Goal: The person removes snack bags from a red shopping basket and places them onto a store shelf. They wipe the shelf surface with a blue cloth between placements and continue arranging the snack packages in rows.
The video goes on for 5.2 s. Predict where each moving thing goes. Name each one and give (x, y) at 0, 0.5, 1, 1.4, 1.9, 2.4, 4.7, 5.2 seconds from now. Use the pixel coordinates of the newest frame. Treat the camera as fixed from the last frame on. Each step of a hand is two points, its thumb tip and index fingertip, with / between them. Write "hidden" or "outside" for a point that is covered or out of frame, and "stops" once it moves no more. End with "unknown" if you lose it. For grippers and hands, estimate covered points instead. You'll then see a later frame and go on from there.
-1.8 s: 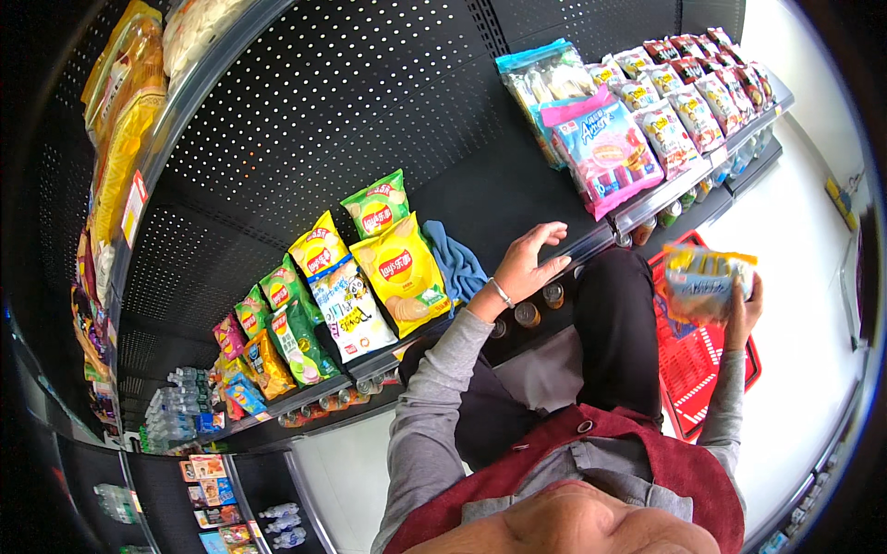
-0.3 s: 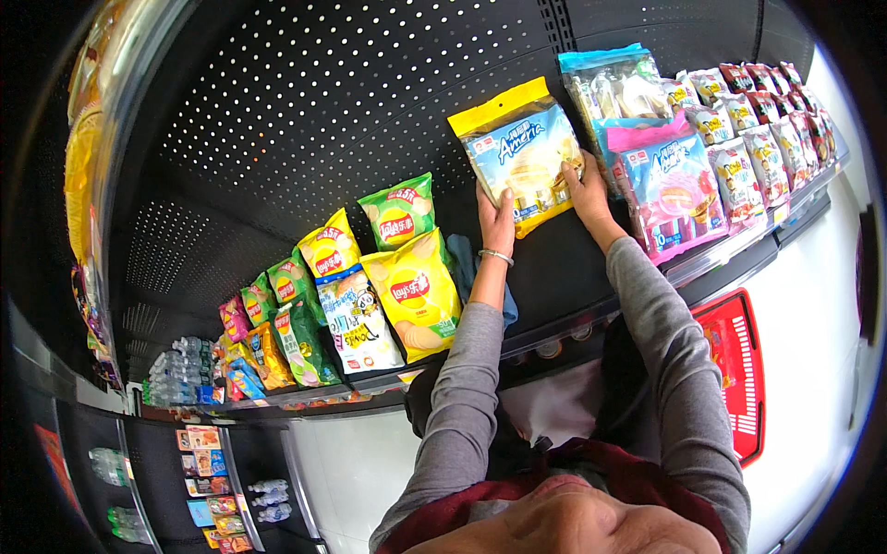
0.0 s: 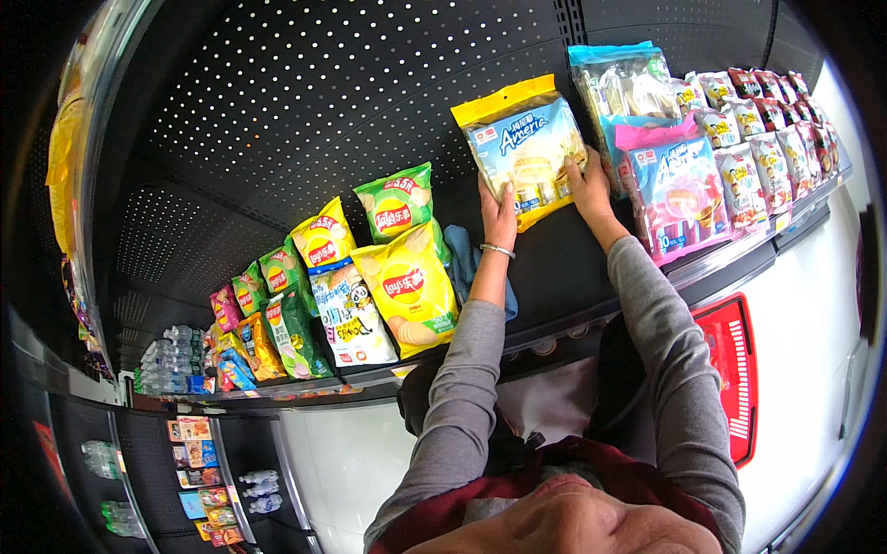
left hand: (510, 183)/(488, 165) (505, 183)/(482, 167) (506, 183)/(486, 166) (505, 181)/(494, 170) (509, 177)/(489, 165) (507, 177)/(487, 165) (507, 180)/(500, 165) (465, 189)/(474, 170)
right hand: (567, 159)/(584, 145) (563, 163)/(584, 136) (563, 165)/(582, 133) (569, 163)/(583, 133) (579, 147)/(593, 119) (580, 150)/(590, 137) (511, 380)/(483, 373) (489, 309)/(482, 293)

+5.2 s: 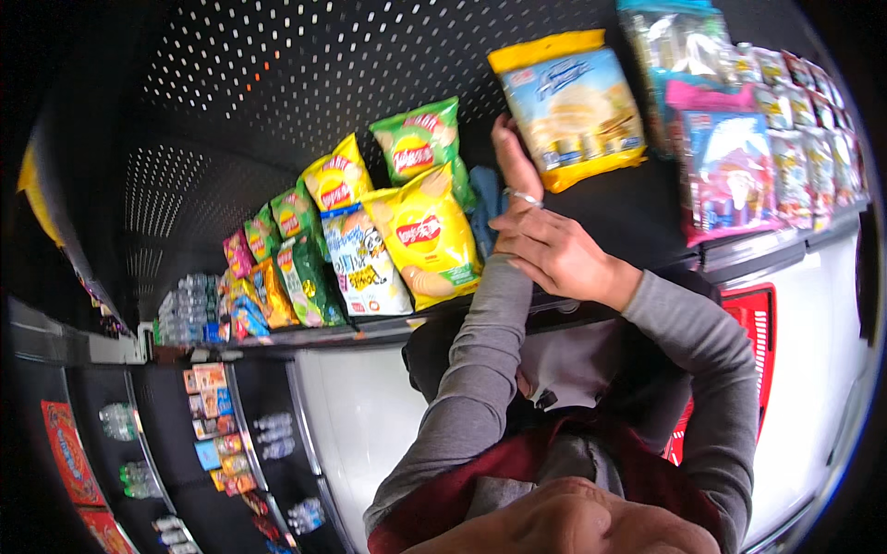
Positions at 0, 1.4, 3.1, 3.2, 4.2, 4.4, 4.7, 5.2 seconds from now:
yellow and blue Ameria snack bag: (570, 111) (549, 92) (557, 86) stops
red Pikachu snack bag: hidden (723, 349) (723, 349) (723, 349) (723, 349) (723, 349) (714, 329) (716, 334)
left hand: (496, 128)/(506, 109) (510, 119)/(481, 90) (530, 166)/(498, 139) (531, 175)/(504, 147) (522, 203)/(514, 182) (506, 214)/(505, 189) (513, 223)/(515, 209) (522, 226)/(526, 197)
right hand: (517, 266)/(511, 248) (527, 238)/(527, 221) (532, 225)/(529, 213) (534, 224)/(530, 212) (644, 412)/(644, 406) (709, 370)/(725, 362) (712, 358)/(717, 357) (716, 362)/(721, 356)

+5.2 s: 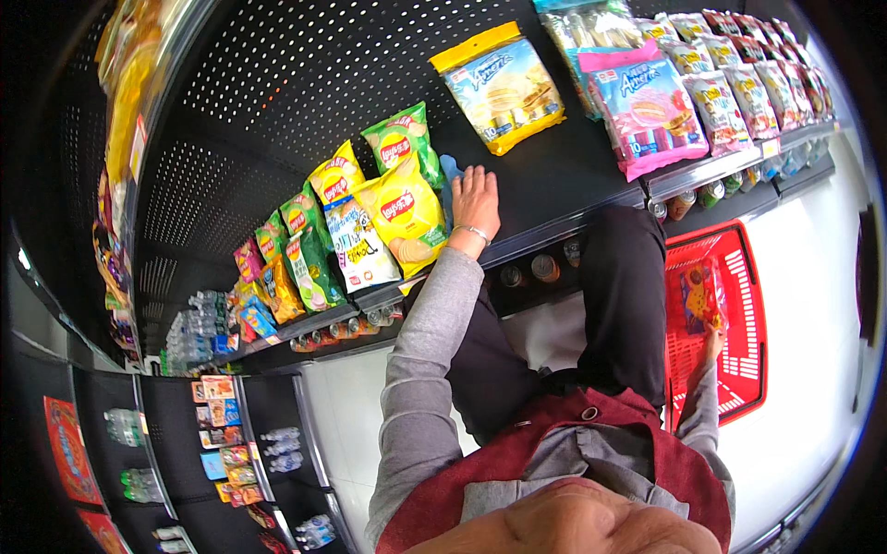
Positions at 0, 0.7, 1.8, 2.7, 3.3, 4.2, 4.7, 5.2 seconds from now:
red Pikachu snack bag: (703, 295) (707, 157) (536, 136) stops
large yellow Lay's chip bag: (403, 215) (403, 215) (403, 215) (403, 215) (414, 214) (475, 230) (721, 291) (705, 283)
left hand: (489, 200)/(489, 175) (520, 183)/(509, 150) (508, 168)/(498, 160) (423, 191)/(400, 181) (397, 236)/(381, 232) (364, 226)/(388, 206) (380, 244)/(385, 234) (382, 280)/(385, 269)
right hand: (708, 321)/(712, 316) (750, 198)/(740, 176) (564, 141)/(573, 105) (516, 196)/(506, 184) (437, 211)/(445, 197) (496, 244)/(502, 213) (730, 305)/(735, 297) (725, 294)/(736, 291)

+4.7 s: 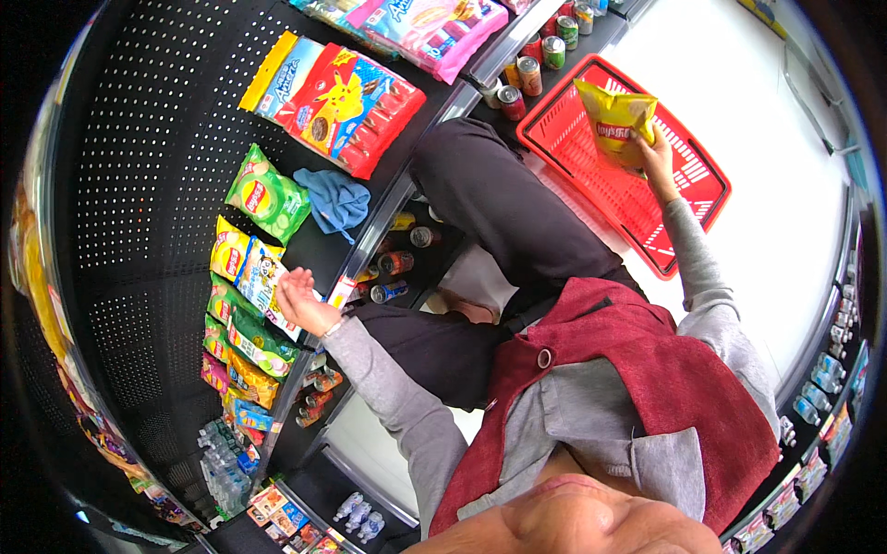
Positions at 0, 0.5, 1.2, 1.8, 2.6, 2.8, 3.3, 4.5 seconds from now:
large yellow Lay's chip bag: (617, 123) (611, 120) (472, 223) stops
white and blue panda snack bag: (268, 284) (268, 284) (268, 284) (268, 284) (285, 275) (291, 271) (289, 274) (544, 158)
red plastic shopping basket: (625, 165) (625, 165) (639, 154) (634, 160) (554, 229) stops
left hand: (285, 281)/(286, 270) (296, 306)/(294, 296) (324, 277)/(310, 262) (321, 276)/(310, 263) (255, 287)/(255, 289) (265, 280)/(269, 288) (265, 278)/(278, 284) (236, 289)/(245, 276)
right hand: (631, 127)/(633, 118) (624, 124)/(634, 115) (621, 195)/(623, 188) (619, 182)/(629, 179) (506, 187)/(502, 180) (325, 226)/(315, 212) (287, 271)/(302, 253) (559, 159)/(568, 146)

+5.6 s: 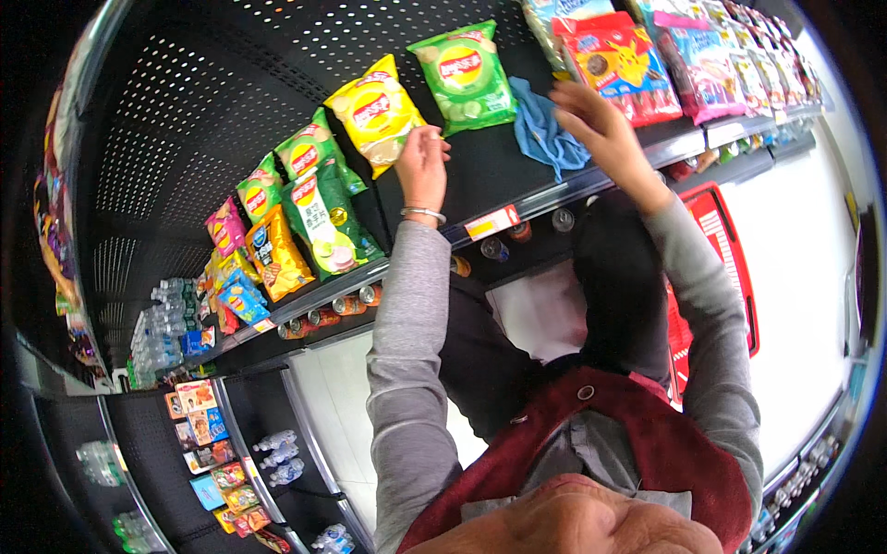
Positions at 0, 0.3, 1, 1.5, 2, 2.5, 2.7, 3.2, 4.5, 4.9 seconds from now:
light green Lay's chip bag: (464, 78) (464, 78) (451, 69) (449, 124) (444, 150) (587, 129) (727, 178) (721, 229) (710, 223) (710, 223)
left hand: (431, 129)/(441, 132) (435, 127)/(444, 131) (419, 118)/(406, 113) (427, 126)/(418, 112) (382, 135)/(400, 146) (360, 128)/(388, 120) (370, 127)/(392, 120) (361, 133)/(379, 129) (358, 149)/(354, 146) (364, 139)/(354, 147)
right hand: (563, 116)/(563, 93) (482, 65)/(509, 61) (476, 64)/(481, 60) (456, 82)/(456, 74) (454, 105)/(448, 105) (666, 115)/(647, 106) (773, 184)/(759, 164) (748, 231)/(742, 230) (746, 214)/(756, 212) (529, 74)/(517, 61)

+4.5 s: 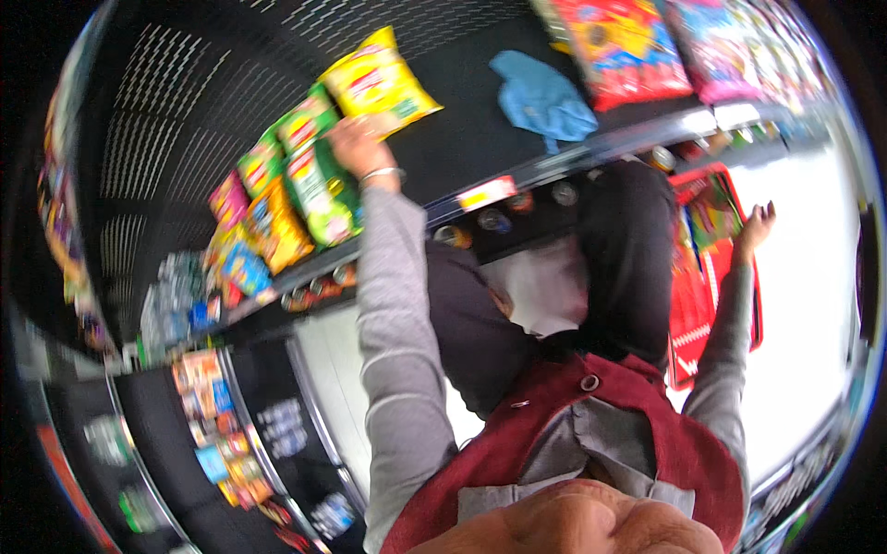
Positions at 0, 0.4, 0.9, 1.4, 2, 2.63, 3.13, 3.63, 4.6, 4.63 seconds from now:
small yellow Lay's chip bag: (378, 87) (382, 85) (401, 72) (408, 71) (405, 94) (439, 75) (724, 146) (688, 223) hidden hidden
left hand: (355, 120)/(351, 118) (361, 111)/(352, 119) (377, 106)/(358, 115) (378, 99)/(363, 105) (386, 96)/(382, 93) (385, 94)/(384, 85) (362, 107)/(371, 100) (373, 109)/(380, 103) (298, 173)/(284, 193) (298, 174)/(288, 194)
right hand: (756, 202)/(766, 201) (522, 42)/(509, 29) (475, 132)/(461, 126) (481, 91)/(463, 72) (456, 105)/(459, 77) (445, 57)/(452, 42) (751, 168)/(748, 154) (711, 231)/(723, 232) (462, 99)/(450, 84) (465, 101)/(453, 86)

